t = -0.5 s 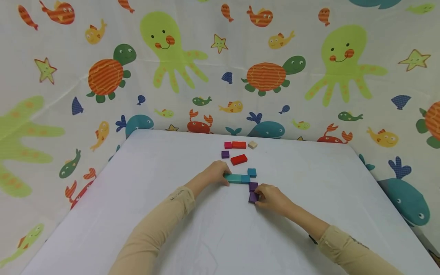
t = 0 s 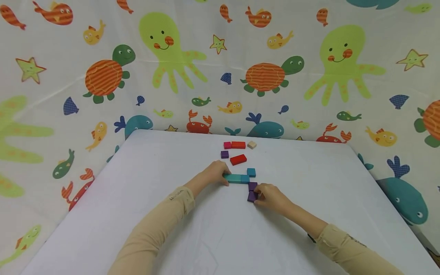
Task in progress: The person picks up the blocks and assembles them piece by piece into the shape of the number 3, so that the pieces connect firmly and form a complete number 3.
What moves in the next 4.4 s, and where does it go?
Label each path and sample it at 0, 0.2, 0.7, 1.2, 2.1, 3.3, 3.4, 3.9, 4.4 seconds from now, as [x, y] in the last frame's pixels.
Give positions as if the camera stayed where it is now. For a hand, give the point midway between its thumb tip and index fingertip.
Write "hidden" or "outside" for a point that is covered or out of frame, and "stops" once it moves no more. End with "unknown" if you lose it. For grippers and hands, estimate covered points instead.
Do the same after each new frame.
left hand: [227, 180] [227, 180] [227, 179] [227, 180] [227, 180] [226, 175] [226, 174] [222, 166] [218, 156]
right hand: [252, 199] [251, 199] [252, 199] [252, 200] [252, 199] [242, 167] [242, 166] [243, 160] [242, 158]

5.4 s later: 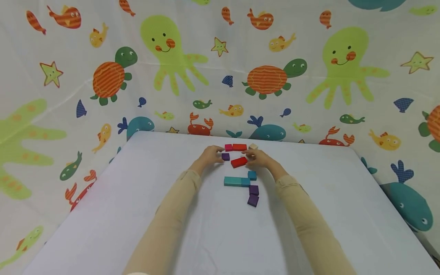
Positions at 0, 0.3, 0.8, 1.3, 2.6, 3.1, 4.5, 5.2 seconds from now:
purple square block: [225, 157] [225, 157] [226, 157] [227, 158] [228, 160] [226, 163] [224, 182] [220, 194]
red rectangular block: [239, 162] [239, 162] [239, 162] [240, 162] [244, 160] [247, 164] [244, 182] [240, 193]
left hand: [221, 155] [222, 156] [222, 158] [222, 159] [225, 161] [224, 165] [222, 185] [217, 196]
right hand: [241, 159] [240, 161] [239, 161] [240, 162] [245, 161] [247, 166] [245, 185] [242, 195]

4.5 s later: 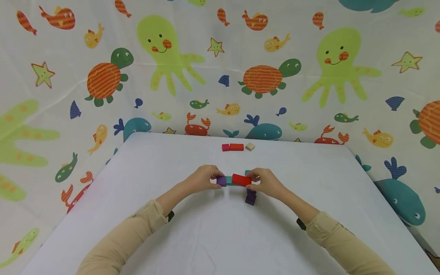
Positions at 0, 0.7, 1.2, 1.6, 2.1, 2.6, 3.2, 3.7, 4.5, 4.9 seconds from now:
purple square block: [221, 181] [218, 193] [216, 197] [218, 199] [219, 202] stops
red rectangular block: [241, 180] [238, 192] [235, 199] [235, 202] [235, 206] stops
left hand: [219, 184] [215, 195] [213, 199] [214, 201] [216, 204] [217, 205] [219, 204] [219, 204] [220, 205] [222, 204]
right hand: [242, 183] [239, 194] [237, 202] [236, 206] stops

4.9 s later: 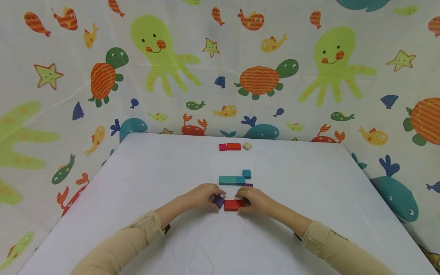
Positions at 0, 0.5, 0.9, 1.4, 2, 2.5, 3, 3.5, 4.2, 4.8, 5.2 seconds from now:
left hand: [219, 204] [222, 187] [219, 178] [217, 177] [221, 181] stops
right hand: [232, 206] [236, 191] [241, 187] [238, 184] [238, 179] [240, 169] [244, 156] [246, 152] [245, 148] stops

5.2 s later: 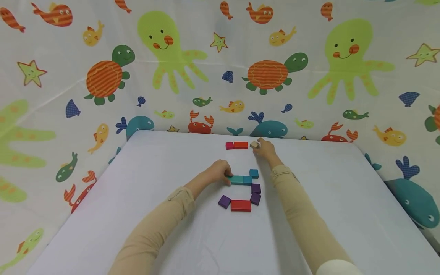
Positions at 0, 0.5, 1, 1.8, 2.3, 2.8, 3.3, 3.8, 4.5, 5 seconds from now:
natural wood square block: [255, 144] [254, 145] [254, 145] [256, 147] [256, 151] [253, 159] [253, 164] stops
right hand: [253, 145] [253, 146] [251, 145] [254, 148] [254, 151] [250, 160] [250, 164] stops

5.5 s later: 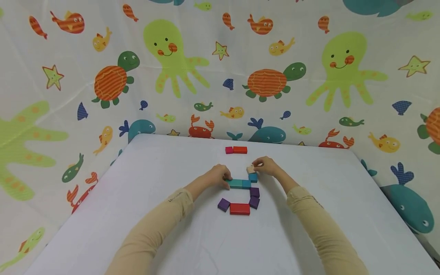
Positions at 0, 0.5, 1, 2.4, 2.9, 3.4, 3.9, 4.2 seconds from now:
left hand: [227, 184] [228, 184] [228, 185] [234, 183] [229, 165] [226, 158] [227, 152] [227, 152]
right hand: [249, 167] [247, 166] [248, 166] [251, 163] [249, 158] [244, 155] [243, 153] [242, 152]

